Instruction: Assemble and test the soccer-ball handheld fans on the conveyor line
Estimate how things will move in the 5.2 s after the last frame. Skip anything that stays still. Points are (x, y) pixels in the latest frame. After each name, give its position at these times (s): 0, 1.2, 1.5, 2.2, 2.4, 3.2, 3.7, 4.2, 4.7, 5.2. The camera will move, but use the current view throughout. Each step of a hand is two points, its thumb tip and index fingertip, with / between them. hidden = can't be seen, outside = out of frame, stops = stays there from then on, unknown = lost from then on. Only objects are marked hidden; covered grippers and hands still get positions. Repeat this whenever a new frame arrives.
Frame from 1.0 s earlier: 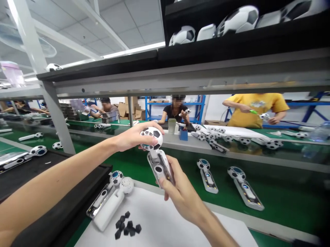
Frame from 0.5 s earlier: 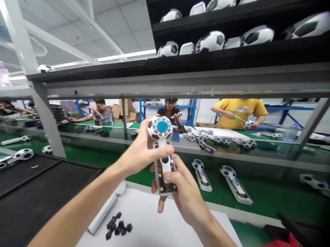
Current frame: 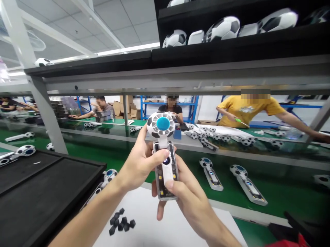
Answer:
soccer-ball handheld fan: (164, 158) (138, 143) (134, 141) (157, 171) stops
soccer-ball handheld fan: (108, 201) (108, 201) (108, 201) (108, 201) (108, 201) (108, 201) (114, 190) (125, 195) (119, 196) (109, 182)
black pentagon patch: hidden hidden hidden hidden hidden (134, 197) (141, 185) (134, 194) (131, 194) (119, 179)
right hand: (165, 174)/(161, 149) (201, 148)/(196, 144) (163, 192)/(156, 193) (141, 222)/(136, 223) (140, 196)/(142, 196) (133, 196)/(135, 196) (139, 186)/(142, 187) (134, 193)/(133, 188) (130, 190)/(130, 179) (126, 212)/(124, 216)

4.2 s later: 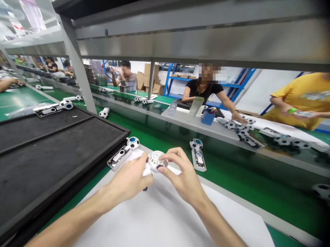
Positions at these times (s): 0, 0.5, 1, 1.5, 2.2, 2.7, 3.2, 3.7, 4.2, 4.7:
soccer-ball handheld fan: (151, 165) (141, 163) (132, 148) (136, 171) (135, 167) (124, 146) (134, 154) (144, 164) stops
black pentagon patch: (160, 167) (154, 165) (145, 148) (146, 168) (144, 168) (132, 145) hidden hidden hidden hidden
left hand: (146, 174)/(145, 170) (140, 169)/(140, 160) (138, 154)/(137, 141) (149, 179)/(159, 166) (151, 175)/(157, 159) (137, 152)/(133, 134) (145, 165)/(140, 140) (149, 170)/(149, 152) (146, 167)/(151, 155) (145, 167)/(152, 156)
right hand: (161, 166)/(159, 161) (155, 161)/(154, 150) (147, 177)/(144, 180) (162, 169)/(156, 162) (159, 170)/(154, 160) (144, 176)/(139, 168) (164, 153)/(160, 150) (167, 156)/(160, 153) (162, 158)/(154, 155) (161, 156)/(156, 156)

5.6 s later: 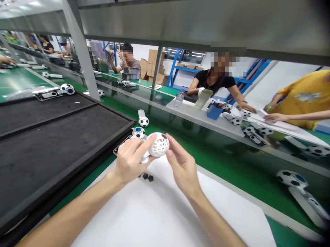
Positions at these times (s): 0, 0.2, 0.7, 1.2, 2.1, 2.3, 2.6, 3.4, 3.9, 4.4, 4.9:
soccer-ball handheld fan: (154, 148) (138, 134) (144, 138) (158, 157) (159, 167) (162, 168) (165, 173) (165, 169) (167, 171) (167, 174) (171, 179)
black pentagon patch: hidden hidden hidden (175, 150) (171, 155) (170, 157) (171, 157) (174, 159) (175, 160) (172, 160) hidden
left hand: (155, 150)/(153, 134) (147, 140)/(138, 123) (149, 145)/(143, 127) (160, 163)/(161, 146) (162, 168)/(160, 169) (161, 178)/(165, 182) (163, 180)/(169, 186) (166, 181)/(170, 186) (167, 183)/(170, 189) (165, 184)/(170, 190) (175, 185)/(166, 179)
right hand: (164, 150)/(161, 138) (150, 165)/(145, 162) (149, 161)/(150, 164) (179, 150)/(170, 146) (171, 165)/(165, 162) (177, 174)/(167, 175) (185, 174)/(172, 176) (180, 176)/(169, 178) (181, 181)/(171, 175) (177, 182)/(169, 177) (171, 174)/(169, 165)

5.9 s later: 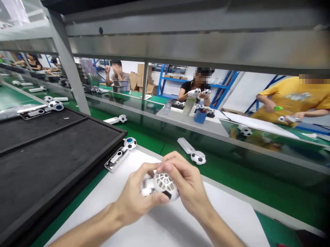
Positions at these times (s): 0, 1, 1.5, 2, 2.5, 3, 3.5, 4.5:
soccer-ball handheld fan: (160, 185) (317, 139) hidden hidden outside (310, 132) (271, 134) (271, 133)
soccer-ball handheld fan: (192, 152) (192, 152) (184, 146) (177, 141) (160, 144) (170, 140) (173, 138) (173, 137)
left hand: (170, 200)/(163, 169) (225, 89)/(218, 104) unknown
right hand: (166, 161)/(161, 173) (230, 144)/(219, 129) outside outside (311, 139)/(285, 121) (282, 146)/(265, 127) (249, 154)/(235, 133) (245, 150)/(232, 128)

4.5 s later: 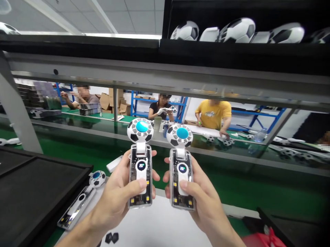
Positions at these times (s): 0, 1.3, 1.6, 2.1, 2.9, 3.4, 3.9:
soccer-ball handheld fan: (181, 165) hidden hidden hidden (187, 171) (193, 176) (193, 176)
soccer-ball handheld fan: (141, 163) (127, 155) hidden hidden (133, 159) (136, 167) (136, 167)
left hand: (150, 176)/(148, 151) (137, 157)/(133, 158) unknown

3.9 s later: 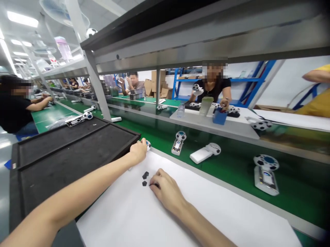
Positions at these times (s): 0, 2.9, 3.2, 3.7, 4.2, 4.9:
soccer-ball handheld fan: (205, 153) hidden (209, 111) (231, 117) (230, 112) (235, 113)
soccer-ball handheld fan: (115, 119) (161, 99) (185, 120) (191, 128) stops
left hand: (146, 152)/(144, 145) (154, 106)/(155, 92) (187, 126)/(184, 108) (199, 133)/(190, 116) (200, 134)/(194, 116) (199, 131)/(194, 118)

